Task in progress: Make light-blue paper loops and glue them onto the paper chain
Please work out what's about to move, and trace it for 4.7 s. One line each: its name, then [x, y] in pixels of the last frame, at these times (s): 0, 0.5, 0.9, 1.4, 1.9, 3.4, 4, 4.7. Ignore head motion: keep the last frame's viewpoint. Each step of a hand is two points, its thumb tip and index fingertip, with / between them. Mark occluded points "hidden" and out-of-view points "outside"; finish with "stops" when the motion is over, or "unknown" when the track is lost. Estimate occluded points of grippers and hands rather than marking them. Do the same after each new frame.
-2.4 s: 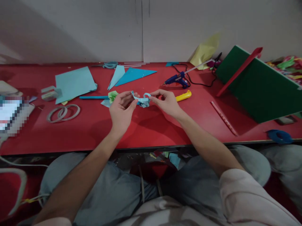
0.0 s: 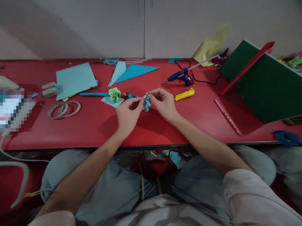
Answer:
light-blue paper strip loop: [146, 98] [146, 101] [146, 101] [145, 101] [144, 100] [145, 105] [144, 97] [143, 99]
right hand: [147, 95]/[148, 95] [149, 98]/[146, 98] [149, 100]/[145, 99] [148, 100]/[145, 100] [148, 100]/[145, 100] [149, 102]/[144, 106] [144, 99]/[147, 101] [145, 101]/[143, 102]

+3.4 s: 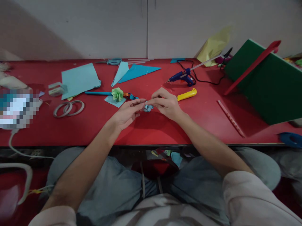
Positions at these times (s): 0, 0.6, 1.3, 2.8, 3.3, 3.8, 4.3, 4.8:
light-blue paper strip loop: [147, 105] [146, 96] [145, 99] [148, 98] [148, 97] [140, 100] [143, 97] [143, 97]
left hand: [147, 104]/[145, 101] [146, 99]/[142, 98] [147, 98]/[145, 98] [142, 95]/[143, 98] [144, 97]/[144, 98] [143, 98]/[138, 104] [146, 98]/[146, 101] [144, 96]/[144, 98]
right hand: [150, 102]/[145, 105] [146, 99]/[148, 101] [146, 101]/[145, 102] [149, 102]/[147, 96] [149, 102]/[147, 95] [162, 91]/[149, 86] [163, 92]/[157, 100] [163, 86]/[162, 94]

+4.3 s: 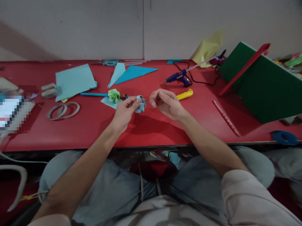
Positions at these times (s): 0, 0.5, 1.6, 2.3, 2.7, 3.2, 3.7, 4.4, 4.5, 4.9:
paper chain with green flower and blue stick: [123, 96] [123, 97] [123, 97] [124, 97] [122, 98] [121, 98] [122, 98] [123, 101] [122, 101] [123, 104]
light-blue paper strip loop: [140, 99] [140, 98] [150, 107] [152, 107] [153, 110] [154, 115] [153, 114] [155, 110] [155, 111] [158, 109]
left hand: [143, 99]/[143, 102] [141, 97]/[141, 100] [150, 109]/[148, 111] [155, 109]/[151, 112] [167, 110]/[164, 107] [158, 106]/[156, 112] [137, 108]/[145, 103] [156, 111]/[154, 108] [157, 110]/[154, 109] [160, 115]/[153, 108]
right hand: [160, 93]/[154, 101] [160, 88]/[158, 95] [172, 105]/[170, 108] [175, 111]/[170, 119] [169, 109]/[166, 118] [157, 109]/[162, 117] [154, 118]/[156, 112] [155, 112]/[156, 106] [155, 113]/[156, 105] [159, 109]/[163, 102]

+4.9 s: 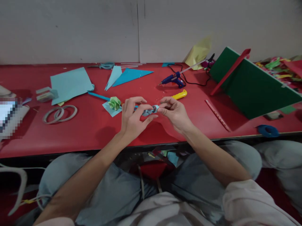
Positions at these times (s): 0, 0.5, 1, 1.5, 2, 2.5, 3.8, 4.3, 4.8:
left hand: [158, 115]/[151, 108] [150, 108]/[150, 108] [151, 108]/[149, 110] [152, 111]/[151, 111] [152, 110]/[151, 111] [148, 109]/[148, 110] [154, 111]/[155, 103] [156, 112]/[155, 111] [158, 115]/[155, 111]
right hand: [156, 109]/[160, 102] [154, 109]/[158, 104] [153, 110]/[154, 110] [155, 111]/[158, 112] [154, 109]/[157, 112] [156, 114]/[156, 89] [153, 115]/[159, 118] [156, 116]/[156, 112] [158, 113]/[157, 114]

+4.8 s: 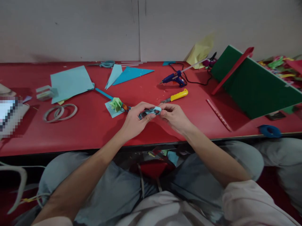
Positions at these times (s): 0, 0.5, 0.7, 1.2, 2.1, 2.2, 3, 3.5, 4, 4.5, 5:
paper chain with green flower and blue stick: [125, 107] [126, 109] [125, 109] [125, 109] [126, 110] [125, 109] [126, 110] [126, 110] [128, 112] stops
light-blue paper strip loop: [158, 110] [161, 110] [159, 108] [155, 107] [157, 109] [157, 109] [154, 108] [155, 111] [157, 115] stops
left hand: [158, 114]/[156, 110] [160, 116]/[157, 111] [157, 112]/[155, 109] [155, 110]/[154, 107] [155, 110]/[155, 108] [156, 111]/[154, 108] [155, 112]/[153, 107] [156, 113]/[155, 110] [158, 114]/[156, 109] [159, 116]/[158, 116] [161, 118]/[158, 117]
right hand: [158, 112]/[158, 113] [161, 112]/[161, 114] [162, 109]/[159, 110] [157, 110]/[156, 104] [159, 110]/[155, 105] [160, 109]/[156, 105] [158, 109]/[154, 107] [160, 111]/[153, 109] [160, 113]/[154, 113] [160, 114]/[153, 113] [159, 117]/[152, 118]

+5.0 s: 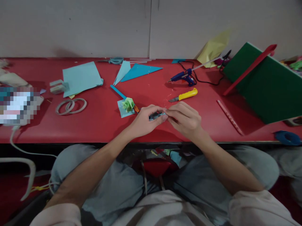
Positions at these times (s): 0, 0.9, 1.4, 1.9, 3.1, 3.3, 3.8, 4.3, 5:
paper chain with green flower and blue stick: [136, 109] [135, 107] [135, 108] [135, 108] [136, 108] [137, 108] [136, 109] [135, 109] [141, 104]
light-blue paper strip loop: [164, 114] [162, 109] [164, 111] [165, 113] [164, 113] [164, 113] [162, 112] [165, 109] [180, 95]
left hand: [169, 116]/[166, 115] [165, 111]/[163, 108] [163, 114]/[167, 110] [163, 114]/[166, 110] [163, 116]/[167, 111] [162, 113]/[164, 109] [160, 113]/[162, 106] [158, 113]/[161, 103] [135, 109]/[137, 91]
right hand: [167, 115]/[161, 115] [160, 113]/[162, 112] [162, 116]/[166, 118] [161, 115]/[167, 118] [161, 117]/[165, 119] [160, 114]/[163, 116] [163, 111]/[162, 113] [169, 108]/[167, 111] [178, 99]/[172, 92]

